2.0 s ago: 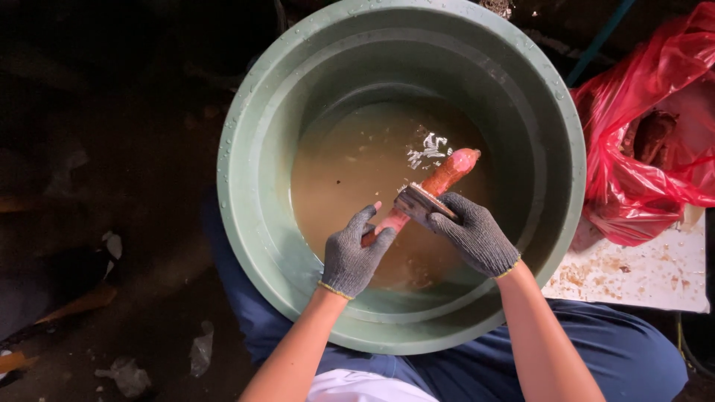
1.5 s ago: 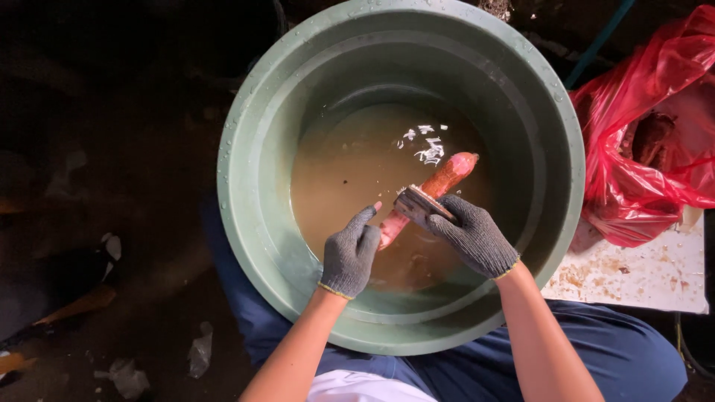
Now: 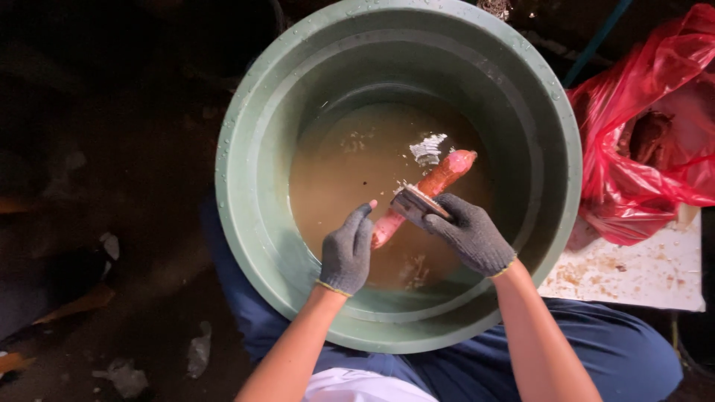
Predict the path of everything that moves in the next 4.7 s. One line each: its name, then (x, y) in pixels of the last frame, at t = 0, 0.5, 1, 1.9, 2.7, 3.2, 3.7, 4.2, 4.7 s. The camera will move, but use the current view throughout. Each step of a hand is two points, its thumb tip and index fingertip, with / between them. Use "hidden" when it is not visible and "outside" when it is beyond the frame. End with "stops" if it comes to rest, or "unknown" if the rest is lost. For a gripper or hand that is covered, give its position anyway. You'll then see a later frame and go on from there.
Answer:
reddish-brown cassava root: (422, 194) (418, 198) (418, 196) (407, 211) (393, 236) (401, 252) (407, 219) (412, 215) (412, 230)
small scrubbing brush: (420, 205) (417, 207) (416, 209) (429, 203) (433, 225) (438, 240) (384, 256) (403, 239) (454, 210)
left hand: (365, 224)/(371, 206) (384, 231)/(369, 204) (393, 239)/(375, 212) (383, 220)/(379, 198) (361, 237)/(360, 226) (367, 275)/(357, 267) (391, 286)/(380, 278) (390, 276)/(380, 265) (391, 295)/(378, 283)
right hand: (424, 222)/(429, 218) (422, 222)/(427, 223) (423, 225)/(426, 219) (433, 222)/(449, 215) (433, 242)/(452, 238) (444, 247)/(446, 231) (395, 265)/(395, 241) (416, 249)/(418, 228) (469, 223)/(470, 206)

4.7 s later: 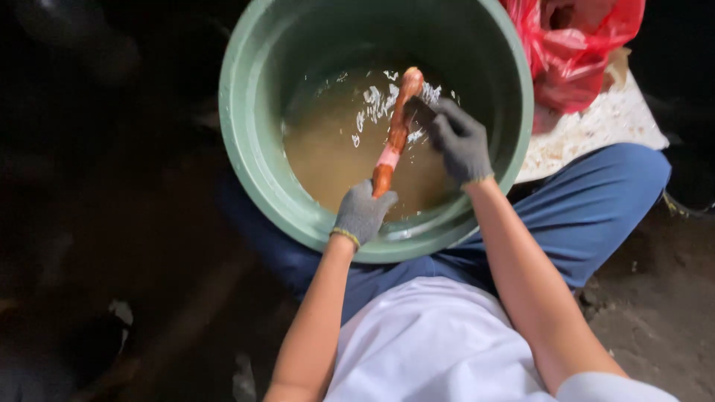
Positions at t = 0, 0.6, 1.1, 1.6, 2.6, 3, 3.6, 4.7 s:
small scrubbing brush: (422, 114) (421, 127) (402, 146) (430, 118) (407, 141) (433, 102) (421, 123) (417, 122)
left hand: (398, 199)/(384, 202) (395, 187)/(387, 193) (396, 184)/(384, 196) (402, 185)/(384, 191) (389, 182)/(374, 177) (390, 183)/(374, 174) (380, 179)/(367, 158) (383, 177)/(367, 165)
right hand: (438, 119)/(433, 106) (440, 120)/(434, 114) (417, 140)/(412, 133) (450, 120)/(443, 113) (423, 137)/(413, 135) (451, 104)/(446, 98) (437, 122)/(435, 113) (431, 126)/(427, 116)

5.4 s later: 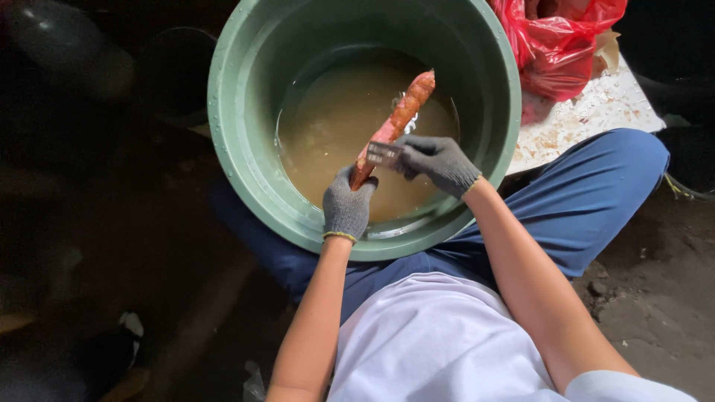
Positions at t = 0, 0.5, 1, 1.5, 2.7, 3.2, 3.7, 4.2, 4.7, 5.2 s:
reddish-brown cassava root: (387, 134) (382, 136) (381, 151) (383, 151) (389, 125) (416, 149) (396, 176) (333, 183) (343, 170) (344, 182)
small scrubbing brush: (387, 154) (398, 134) (393, 140) (394, 147) (448, 107) (429, 110) (386, 149) (402, 142) stops
left hand: (376, 181)/(362, 171) (367, 176)/(352, 162) (367, 184)/(352, 158) (365, 184)/(357, 160) (364, 181)/(351, 167) (399, 198)/(385, 191) (410, 193)/(390, 183) (310, 156)/(332, 168) (351, 158)/(337, 154) (321, 153)/(336, 156)
right hand: (402, 151)/(398, 142) (413, 131)/(409, 125) (409, 142)/(408, 134) (413, 142)/(407, 139) (467, 104)/(452, 115) (438, 109)/(439, 132) (412, 147)/(399, 142) (424, 140)/(412, 135) stops

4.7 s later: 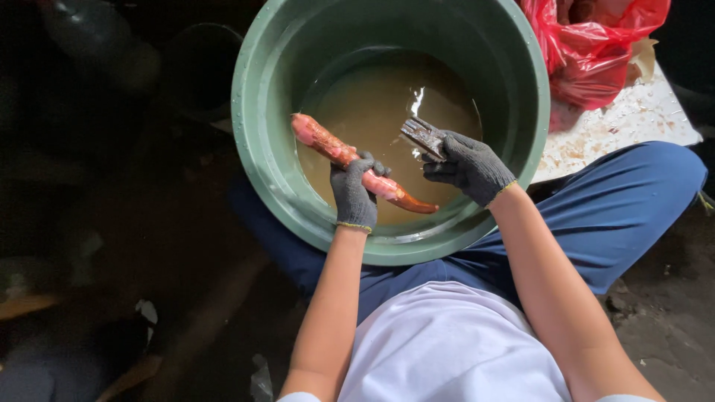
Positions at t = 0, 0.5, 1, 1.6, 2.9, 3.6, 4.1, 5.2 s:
reddish-brown cassava root: (360, 169) (361, 181) (355, 181) (354, 177) (353, 175) (358, 161) (358, 146) (401, 150)
left hand: (369, 157)/(355, 153) (339, 151)/(354, 154) (313, 153)/(342, 155) (338, 154)/(344, 153) (325, 157)/(347, 150) (332, 165)/(358, 159) (365, 156)/(363, 149) (405, 166)/(399, 156)

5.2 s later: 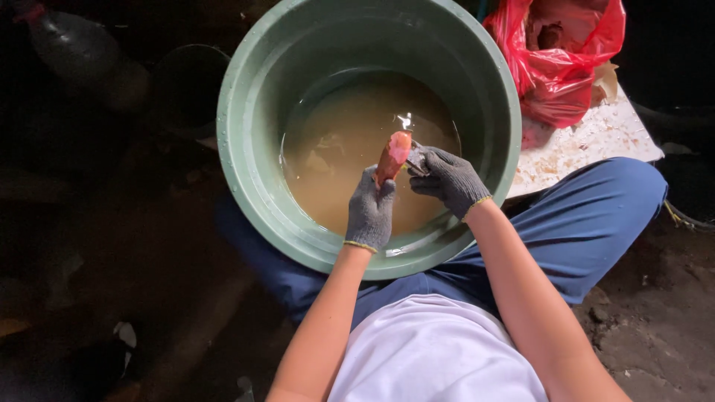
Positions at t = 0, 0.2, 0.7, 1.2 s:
reddish-brown cassava root: (389, 165) (391, 162) (397, 174) (403, 172)
small scrubbing brush: (418, 160) (417, 160) (407, 152) (407, 149)
left hand: (393, 181)/(387, 171) (389, 175)/(391, 170) (415, 192)/(390, 169) (395, 177)/(396, 177)

